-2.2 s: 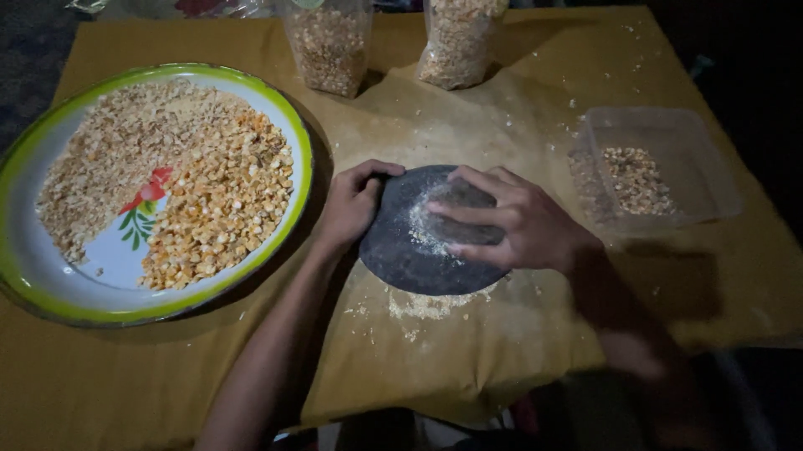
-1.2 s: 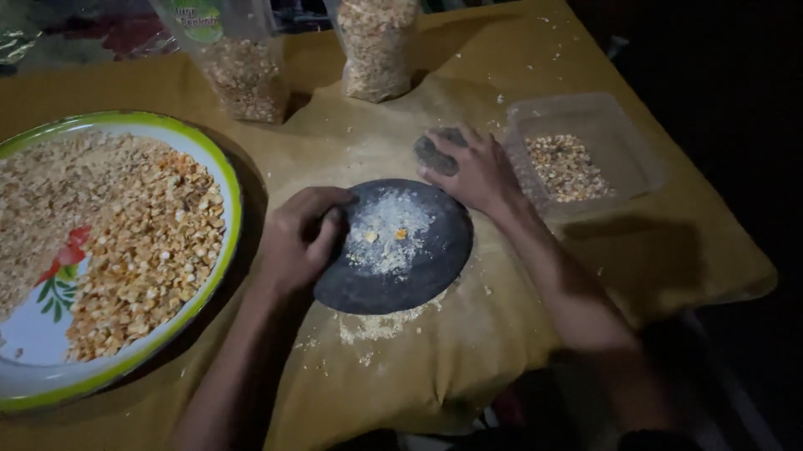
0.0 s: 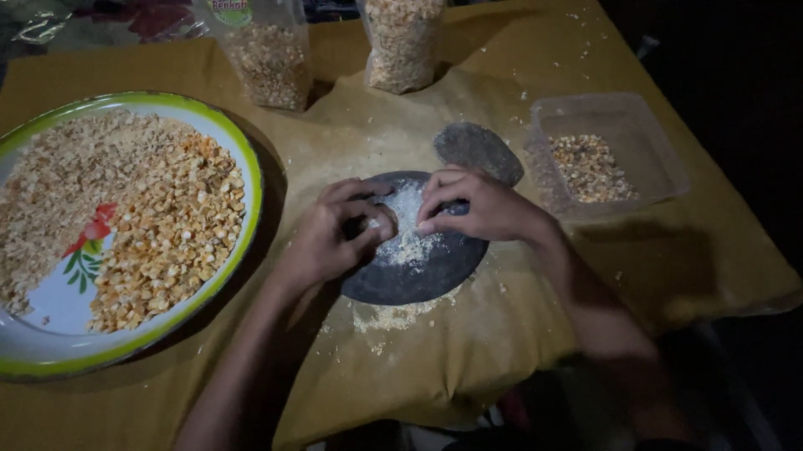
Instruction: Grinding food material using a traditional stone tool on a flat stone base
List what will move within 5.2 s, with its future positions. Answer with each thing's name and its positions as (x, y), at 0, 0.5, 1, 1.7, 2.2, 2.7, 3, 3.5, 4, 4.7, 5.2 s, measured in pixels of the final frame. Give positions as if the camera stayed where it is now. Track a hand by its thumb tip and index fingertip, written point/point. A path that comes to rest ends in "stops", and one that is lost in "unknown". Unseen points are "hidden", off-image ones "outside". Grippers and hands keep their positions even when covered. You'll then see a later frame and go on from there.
pale yellow corn kernel: (388, 231) (341, 222) (193, 251) (184, 241) hidden hidden hidden hidden hidden hidden hidden
orange corn kernel: (418, 228) (382, 222) (220, 246) (203, 239) hidden hidden hidden hidden hidden hidden hidden
left hand: (393, 232)/(390, 221) (344, 230)/(342, 218) (199, 258)/(197, 248) (187, 248)/(185, 237) (418, 219)/(414, 214) (591, 173)/(579, 164) (579, 171)/(573, 169) (571, 183)/(568, 172) (571, 176)/(568, 155) (573, 182)/(570, 173) (567, 176)/(566, 171)
right hand: (419, 232)/(419, 224) (392, 219)/(387, 218) (237, 247)/(233, 238) (224, 234)/(216, 229) (473, 181)/(470, 170) (591, 181)/(592, 170) (593, 192)/(576, 177) (609, 183)/(584, 183) (593, 176)/(589, 179) (607, 192)/(580, 188) (598, 193)/(582, 188)

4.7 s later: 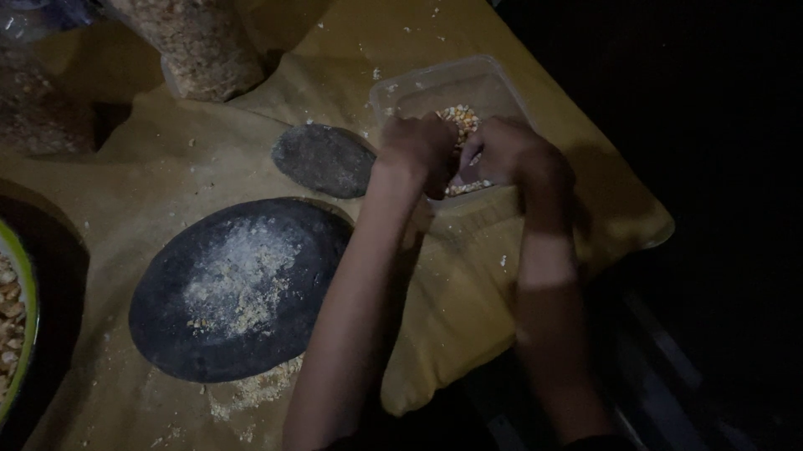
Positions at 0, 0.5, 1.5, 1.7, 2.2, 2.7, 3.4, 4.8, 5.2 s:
small gray pounding stone: (326, 160) (326, 160) (326, 160) (326, 160) (326, 160) (328, 163) (335, 151) (260, 257) (279, 222)
yellow corn kernel: hidden hidden hidden hidden (214, 272) (216, 279) (211, 292) stops
yellow corn kernel: hidden hidden hidden hidden (256, 252) (261, 270) stops
left hand: (448, 166)/(444, 156) (442, 160)/(441, 153) (285, 188)/(291, 174) (209, 284)/(222, 251) (212, 284)/(213, 276) (212, 286)/(208, 258) (184, 275)/(199, 238) (166, 267)/(196, 236) (165, 265)/(195, 234)
right hand: (481, 171)/(457, 170) (473, 174)/(460, 169) (383, 162)/(376, 154) (272, 256)/(267, 250) (271, 251)/(270, 247) (281, 183)/(273, 171) (306, 188)/(292, 133) (245, 314)/(205, 265) (257, 277)/(212, 215)

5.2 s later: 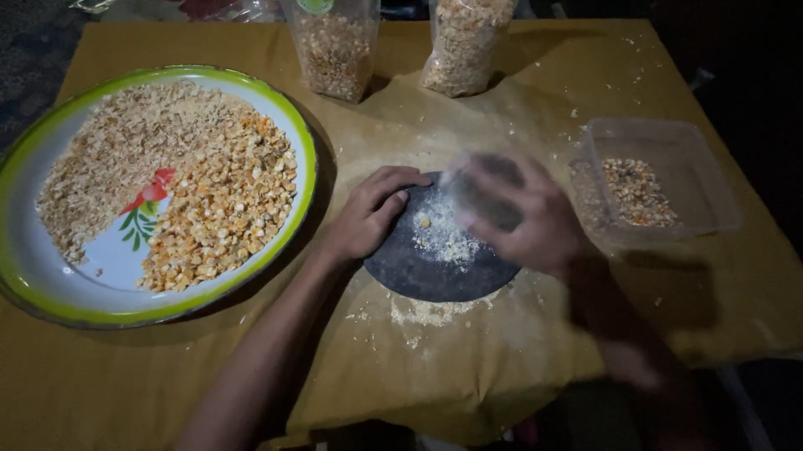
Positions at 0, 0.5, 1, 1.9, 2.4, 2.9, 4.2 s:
small gray pounding stone: (487, 192) (492, 187) (497, 182) (465, 204) (461, 209) (480, 175) (408, 218)
left hand: (402, 191)/(427, 178) (404, 191)/(429, 179) (403, 191)/(427, 179) (400, 190)/(427, 180) (400, 190)/(425, 179) (391, 186)/(419, 173) (390, 183)/(408, 177)
right hand: (466, 223)/(462, 166) (472, 217)/(472, 153) (466, 205)/(478, 143) (448, 229)/(445, 185) (443, 239)/(437, 191) (470, 187)/(479, 135) (389, 249)/(383, 207)

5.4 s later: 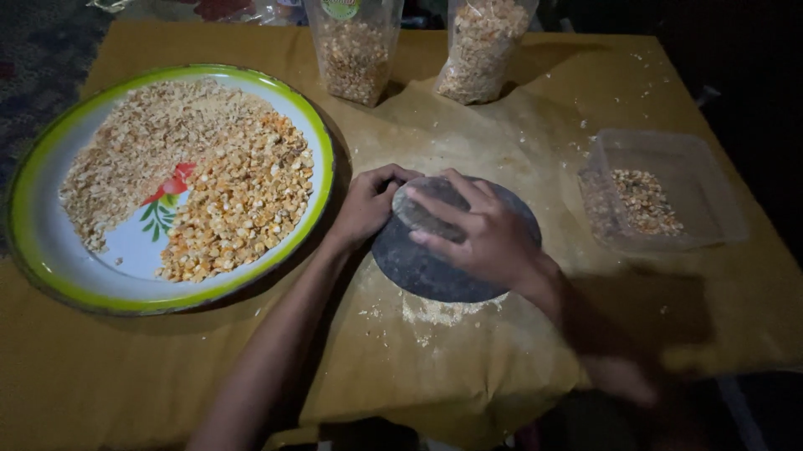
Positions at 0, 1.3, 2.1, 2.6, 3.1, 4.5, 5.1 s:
small gray pounding stone: (434, 210) (489, 193) (443, 218) (431, 232) (438, 226) (507, 190) (506, 181)
left hand: (403, 184)/(424, 178) (439, 215)/(447, 201) (411, 185)/(436, 178) (407, 187)/(437, 179) stops
right hand: (417, 237)/(410, 193) (468, 214)/(482, 165) (423, 246)/(418, 203) (412, 268)/(409, 225) (419, 257)/(416, 218) (483, 205)/(481, 164) (485, 190)/(489, 155)

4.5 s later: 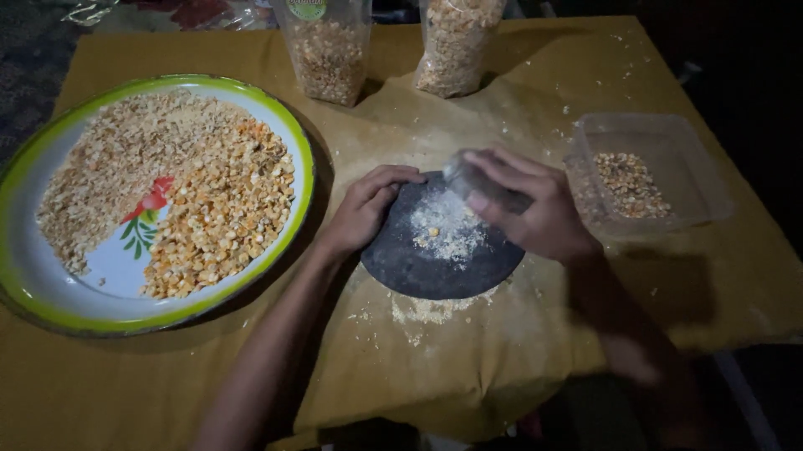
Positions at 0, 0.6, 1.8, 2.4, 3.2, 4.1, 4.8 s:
small gray pounding stone: (487, 184) (486, 175) (522, 159) stops
yellow corn kernel: (433, 232) (433, 232) (436, 231) (429, 229) (249, 226) (252, 196) hidden
yellow corn kernel: hidden (467, 211) (469, 209) (466, 207) (294, 216) (287, 199) hidden
left hand: (394, 189)/(420, 180) (392, 190)/(420, 179) (429, 237)/(430, 226) (427, 239)/(427, 225) (249, 238)/(247, 227) (250, 198)/(253, 197) (605, 195)/(601, 183)
right hand: (464, 200)/(460, 159) (466, 185)/(468, 149) (465, 217)/(459, 202) (465, 214)/(462, 202) (303, 221)/(297, 209) (300, 198)/(292, 189) (633, 170)/(626, 164)

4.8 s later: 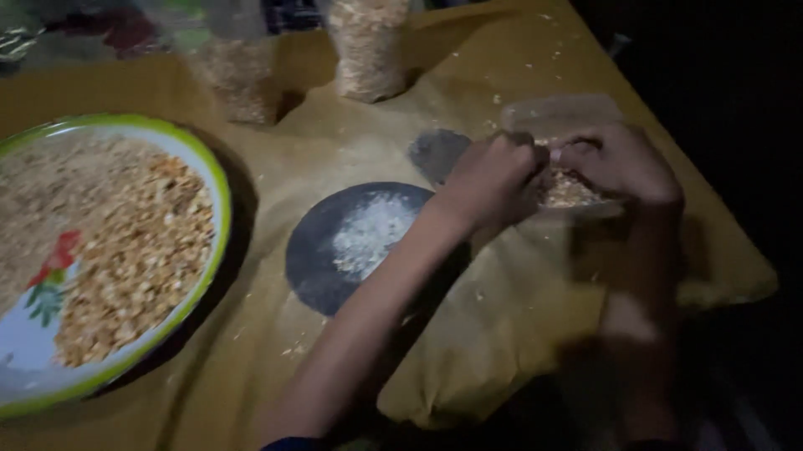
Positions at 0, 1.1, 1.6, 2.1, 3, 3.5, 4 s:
pale orange corn kernel: hidden hidden hidden hidden (563, 104) (464, 168) (360, 235)
orange corn kernel: hidden hidden hidden (569, 135) (581, 124) (459, 178) (406, 222)
left hand: (532, 186)/(527, 174) (549, 151)/(540, 150) (539, 151)/(538, 152) (557, 131)/(565, 135) (572, 88)/(568, 98) (433, 167)/(433, 149) (359, 245)/(351, 228)
right hand: (558, 155)/(554, 148) (567, 164)/(560, 163) (571, 168)/(567, 170) (575, 137)/(572, 130) (580, 126)/(575, 120) (461, 181)/(459, 169) (411, 227)/(409, 221)

